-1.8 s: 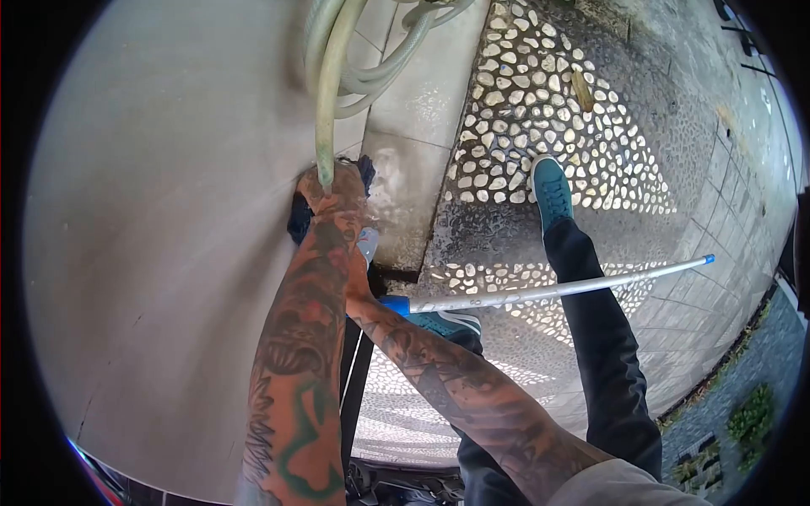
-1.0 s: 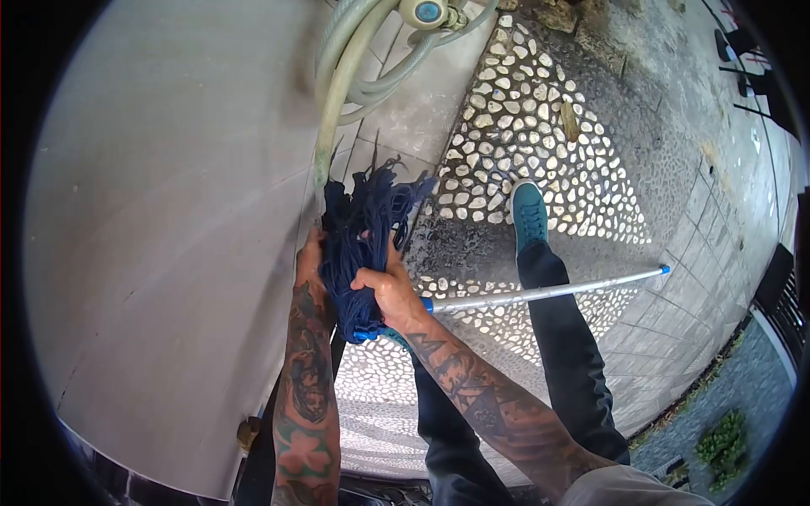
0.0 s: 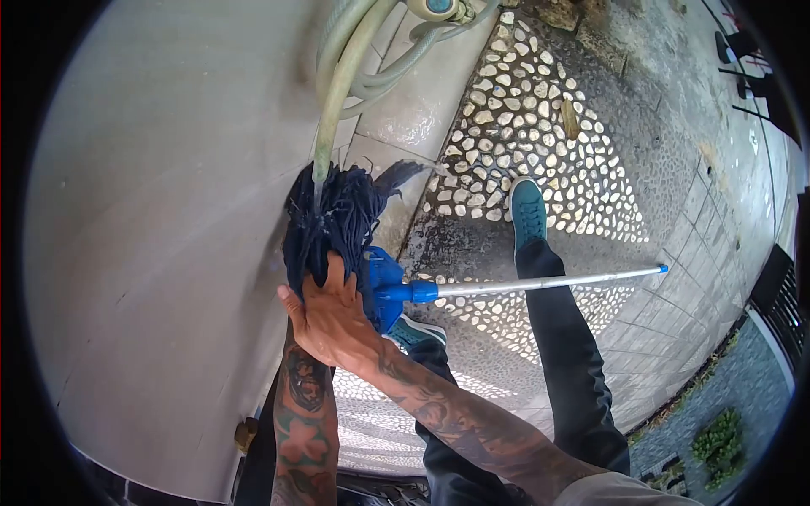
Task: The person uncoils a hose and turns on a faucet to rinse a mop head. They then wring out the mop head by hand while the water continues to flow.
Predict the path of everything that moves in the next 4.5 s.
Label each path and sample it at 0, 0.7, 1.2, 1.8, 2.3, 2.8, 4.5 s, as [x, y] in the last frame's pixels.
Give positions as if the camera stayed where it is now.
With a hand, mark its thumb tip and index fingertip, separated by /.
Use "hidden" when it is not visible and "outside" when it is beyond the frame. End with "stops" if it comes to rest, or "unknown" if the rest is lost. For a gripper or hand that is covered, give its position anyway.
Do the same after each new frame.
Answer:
blue string mop with metal pole: [348, 240] [363, 266] [356, 274] [331, 236] [324, 246] [339, 257] [392, 292]
left hand: [315, 216]/[338, 214] [326, 189]/[328, 198] [298, 192]/[308, 195] [282, 265]/[286, 253] [282, 283]/[290, 268] [340, 239]/[342, 222] [388, 192]/[388, 173]
right hand: [287, 290]/[313, 277] [385, 176]/[337, 190] [313, 262]/[316, 234] [347, 171]/[320, 178] [335, 194]/[306, 202] [317, 216]/[304, 233] [355, 240]/[342, 239]

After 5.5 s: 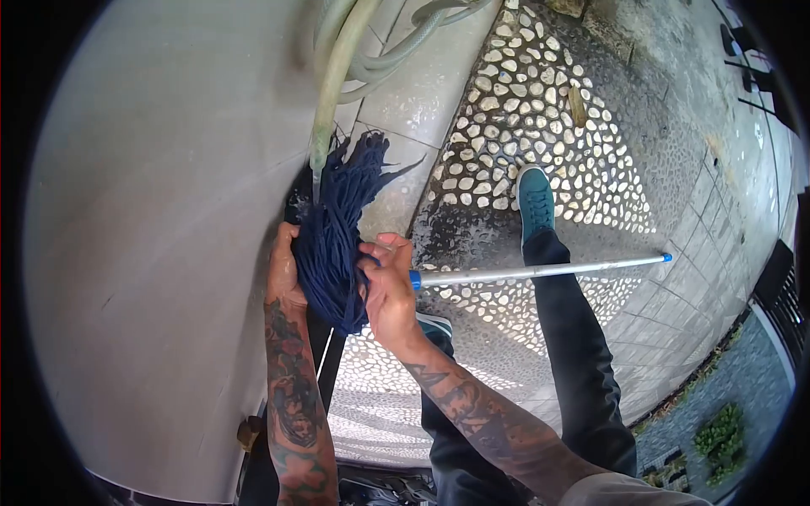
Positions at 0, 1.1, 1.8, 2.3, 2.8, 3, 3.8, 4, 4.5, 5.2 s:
blue string mop with metal pole: [339, 247] [360, 216] [358, 237] [311, 197] [325, 222] [330, 232] [355, 245] [371, 245] [396, 241] [329, 325]
left hand: [300, 222]/[327, 220] [296, 196]/[319, 196] [284, 200]/[313, 182] [292, 205]/[317, 198] [311, 180]/[349, 176] [317, 198]/[336, 194] [295, 235]/[297, 234] [310, 247]/[318, 236] [293, 177]/[320, 142] [338, 171]/[327, 149]
right hand: [370, 265]/[370, 229] [320, 283]/[334, 252] [419, 220]/[388, 241] [329, 248]/[323, 197] [346, 296]/[320, 230] [349, 256]/[359, 207] [313, 196]/[311, 216] [341, 198]/[331, 219] [400, 229]/[356, 245] [283, 243]/[310, 210]

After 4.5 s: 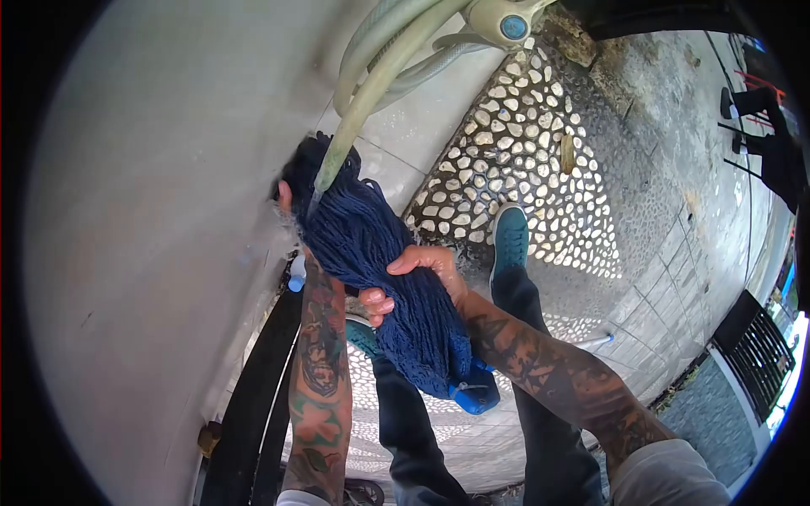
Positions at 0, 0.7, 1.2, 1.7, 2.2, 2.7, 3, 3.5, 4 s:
blue string mop with metal pole: [386, 272] [300, 341] [310, 349] [305, 263] [343, 302] [316, 329] [313, 351] [311, 319] [313, 260]
left hand: [288, 187]/[321, 154] [326, 183]/[319, 158] [358, 204]/[349, 162] [261, 248]/[288, 241] [291, 196]/[333, 181] [356, 210]/[346, 190] [343, 204]/[326, 180] [358, 205]/[330, 182] [304, 219]/[309, 211]
right hand: [395, 263]/[346, 271] [267, 254]/[297, 222] [275, 261]/[303, 238] [330, 233]/[321, 199] [391, 289]/[344, 270] [284, 260]/[309, 238] [275, 252]/[281, 243] [301, 258]/[301, 246] [384, 200]/[332, 181]

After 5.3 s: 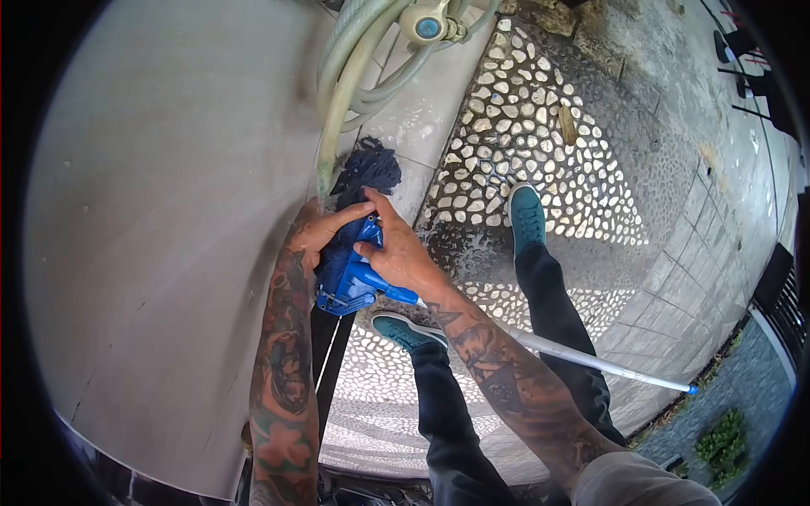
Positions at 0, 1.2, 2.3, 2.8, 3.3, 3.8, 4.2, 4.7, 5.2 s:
blue string mop with metal pole: [344, 253] [362, 299] [368, 289] [376, 237] [346, 233] [373, 301] [356, 243] [371, 236] [367, 277]
left hand: [372, 206]/[360, 210] [416, 41]/outside [377, 224]/[417, 175] [320, 180]/[337, 172] [355, 195]/[347, 192] [382, 186]/[358, 182] [373, 216]/[358, 204] [297, 222]/[316, 201] [324, 292]/[340, 182]
right hand: [359, 247]/[373, 194] [330, 208]/[317, 209] [348, 253]/[304, 262] [378, 245]/[368, 259] [320, 238]/[343, 223] [301, 250]/[310, 237] [318, 258]/[334, 238] [356, 222]/[344, 232] [386, 221]/[334, 296]

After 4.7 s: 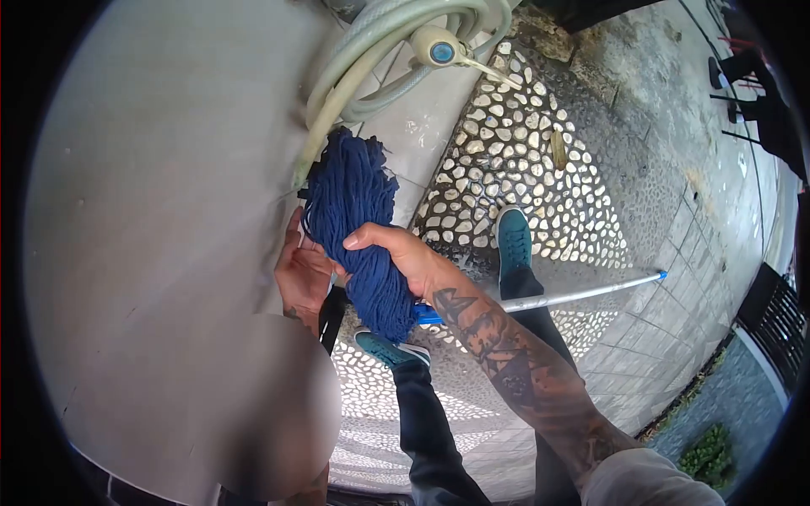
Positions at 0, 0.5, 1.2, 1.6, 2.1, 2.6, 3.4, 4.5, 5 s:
blue string mop with metal pole: [364, 253] [360, 295] [341, 262] [353, 334] [340, 274] [345, 260] [372, 277] [340, 312] [323, 272]
left hand: [289, 234]/[308, 213] [316, 307]/[337, 197] [350, 201]/[340, 184] [361, 222]/[360, 211] [362, 230]/[337, 210] [333, 183]/[335, 183] [315, 229]/[369, 188] [288, 250]/[303, 222] [322, 212]/[299, 208]
right hand: [351, 239]/[338, 247] [382, 239]/[328, 313] [327, 293]/[345, 255] [326, 287]/[343, 271] [317, 309]/[385, 244] [332, 313]/[375, 234] [357, 287]/[340, 269] [352, 394]/[342, 354] [304, 311]/[330, 280]

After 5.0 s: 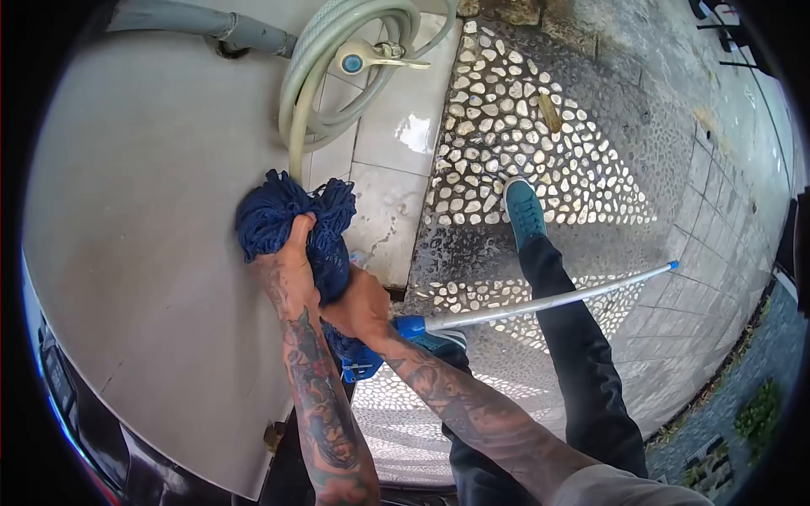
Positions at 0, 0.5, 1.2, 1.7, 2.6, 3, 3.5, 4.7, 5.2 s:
blue string mop with metal pole: [323, 266] [333, 268] [337, 296] [354, 297] [354, 311] [330, 269] [340, 267] [334, 314] [353, 334]
left hand: [307, 215]/[295, 216] [321, 229]/[305, 237] [296, 269]/[306, 254] [291, 310]/[324, 275] [299, 302]/[288, 275] [299, 256]/[290, 245] [317, 251]/[292, 240] [271, 316]/[309, 276] [275, 294]/[293, 250]
right hand: [311, 301]/[334, 273] [330, 282]/[346, 274] [346, 334]/[358, 255] [353, 317]/[350, 277] [380, 384]/[360, 336] [320, 300]/[337, 254] [330, 288]/[335, 267] [344, 352]/[328, 279] [354, 338]/[319, 307]

